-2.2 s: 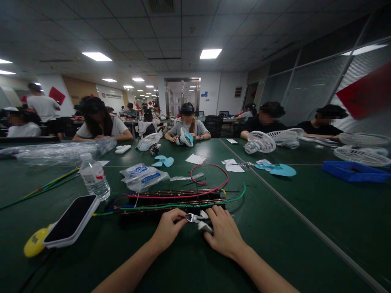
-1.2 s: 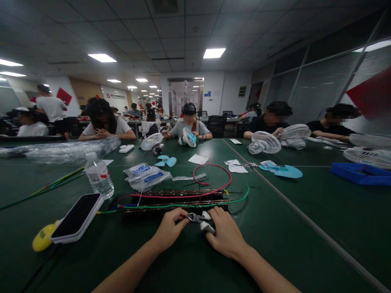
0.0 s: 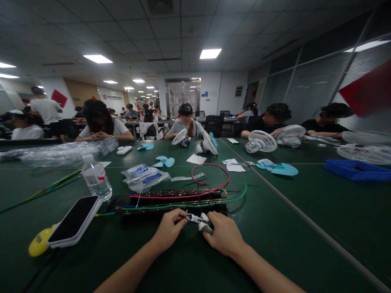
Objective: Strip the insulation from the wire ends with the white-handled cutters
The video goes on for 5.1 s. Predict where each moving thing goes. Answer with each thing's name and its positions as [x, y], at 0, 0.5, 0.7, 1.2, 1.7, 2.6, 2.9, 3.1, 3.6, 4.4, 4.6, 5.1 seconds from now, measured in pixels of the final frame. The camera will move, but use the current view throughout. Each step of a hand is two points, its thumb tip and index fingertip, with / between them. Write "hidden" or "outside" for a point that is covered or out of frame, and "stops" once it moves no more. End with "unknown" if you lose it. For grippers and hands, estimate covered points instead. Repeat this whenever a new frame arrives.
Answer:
right hand: [206, 229]/[208, 223] [207, 230]/[206, 216] [207, 229]/[206, 216] [208, 230]/[205, 214] [210, 229]/[208, 217] [208, 228]/[208, 219] [207, 228]/[207, 219] [208, 229]/[207, 218] [206, 228]/[207, 221] [208, 230]/[206, 216] [208, 230]/[206, 215] [210, 228]/[210, 219]

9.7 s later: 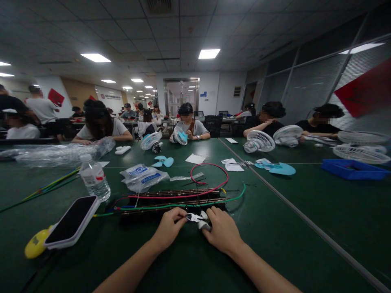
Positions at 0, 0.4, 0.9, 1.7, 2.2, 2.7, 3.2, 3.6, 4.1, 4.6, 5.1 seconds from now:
left hand: [188, 217]/[190, 218] [188, 216]/[190, 217] [189, 217]/[191, 219] [188, 217]/[190, 217] [188, 217]/[189, 217] [187, 218]/[189, 217] [188, 217]/[190, 217] [187, 218]/[189, 215] [187, 216]/[186, 212] stops

